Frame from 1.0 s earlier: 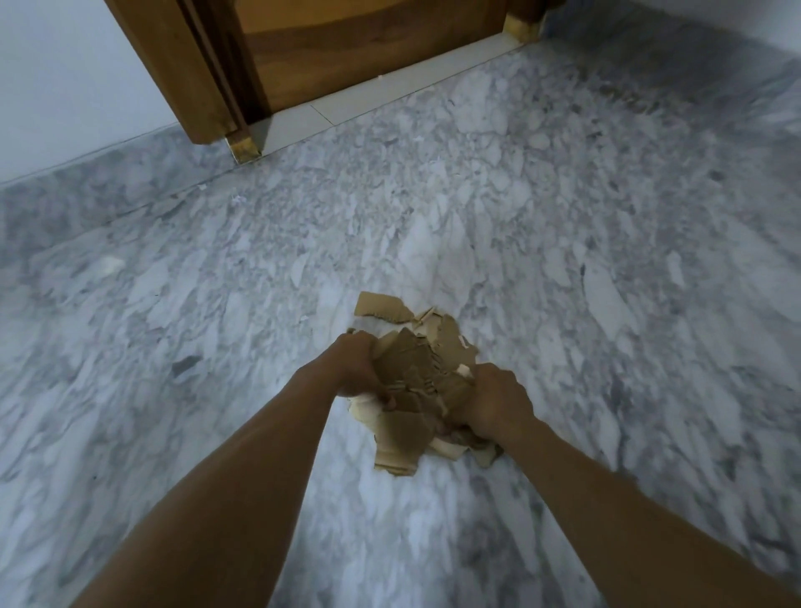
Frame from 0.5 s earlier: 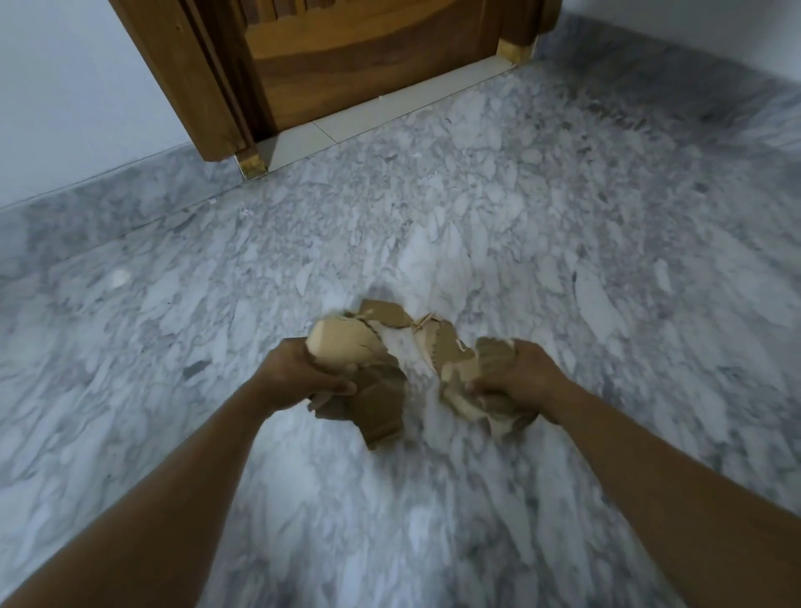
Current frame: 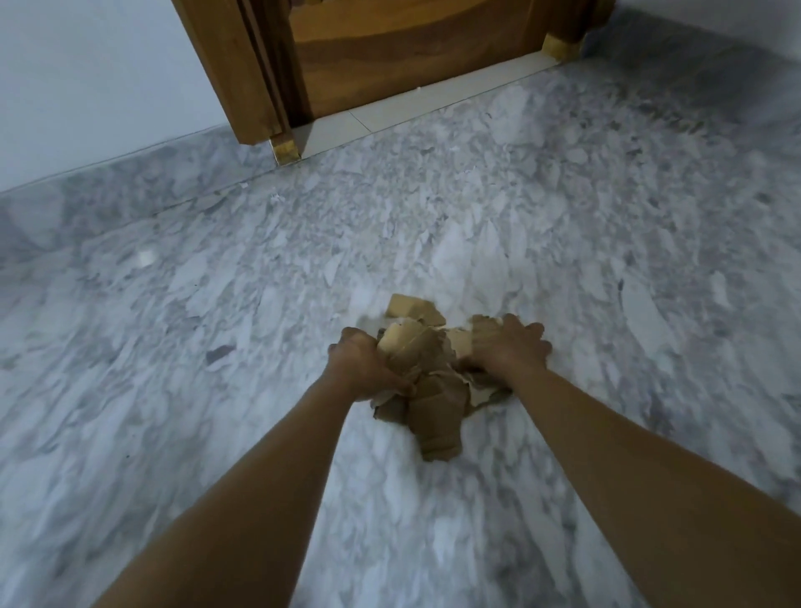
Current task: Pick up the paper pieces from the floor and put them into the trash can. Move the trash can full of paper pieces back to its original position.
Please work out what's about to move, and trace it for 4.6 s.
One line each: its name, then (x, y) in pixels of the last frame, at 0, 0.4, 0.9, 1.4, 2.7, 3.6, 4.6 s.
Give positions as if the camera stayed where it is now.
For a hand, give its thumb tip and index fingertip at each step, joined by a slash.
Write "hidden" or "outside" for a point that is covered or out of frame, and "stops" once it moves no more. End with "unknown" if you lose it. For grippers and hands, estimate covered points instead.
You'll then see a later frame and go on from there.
bunch of torn brown cardboard pieces: (432, 376) (430, 370) (346, 379) (318, 380) hidden hidden hidden
left hand: (421, 390)/(375, 362) (417, 386)/(388, 347) (312, 406)/(299, 393) (295, 402)/(267, 408) unknown
right hand: (447, 355)/(474, 323) (452, 361)/(478, 335) (422, 357)/(446, 333) (382, 333)/(419, 315) unknown

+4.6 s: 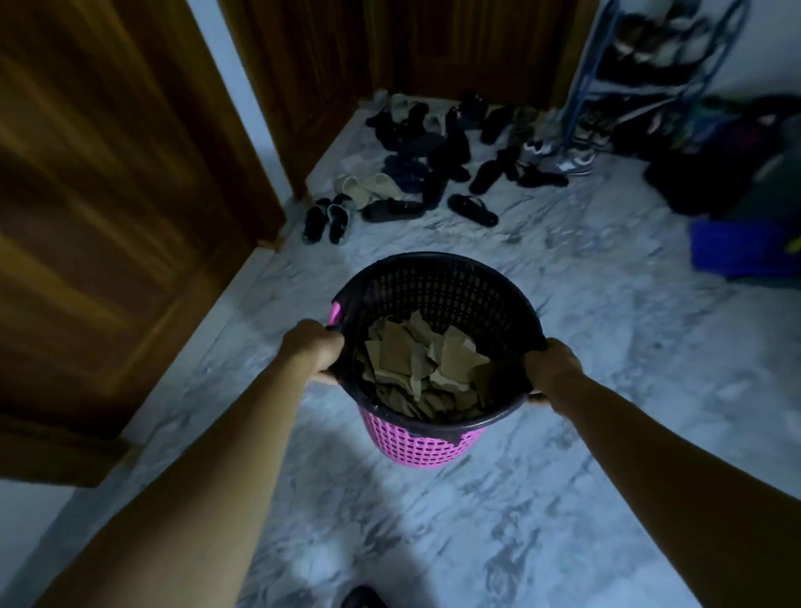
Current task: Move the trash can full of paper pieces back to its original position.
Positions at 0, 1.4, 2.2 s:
bunch of torn brown cardboard pieces: (423, 366) outside outside
pink mesh trash can with black rim: (433, 364) outside outside
left hand: (339, 342)/(340, 352) outside outside
right hand: (530, 362)/(530, 350) outside outside

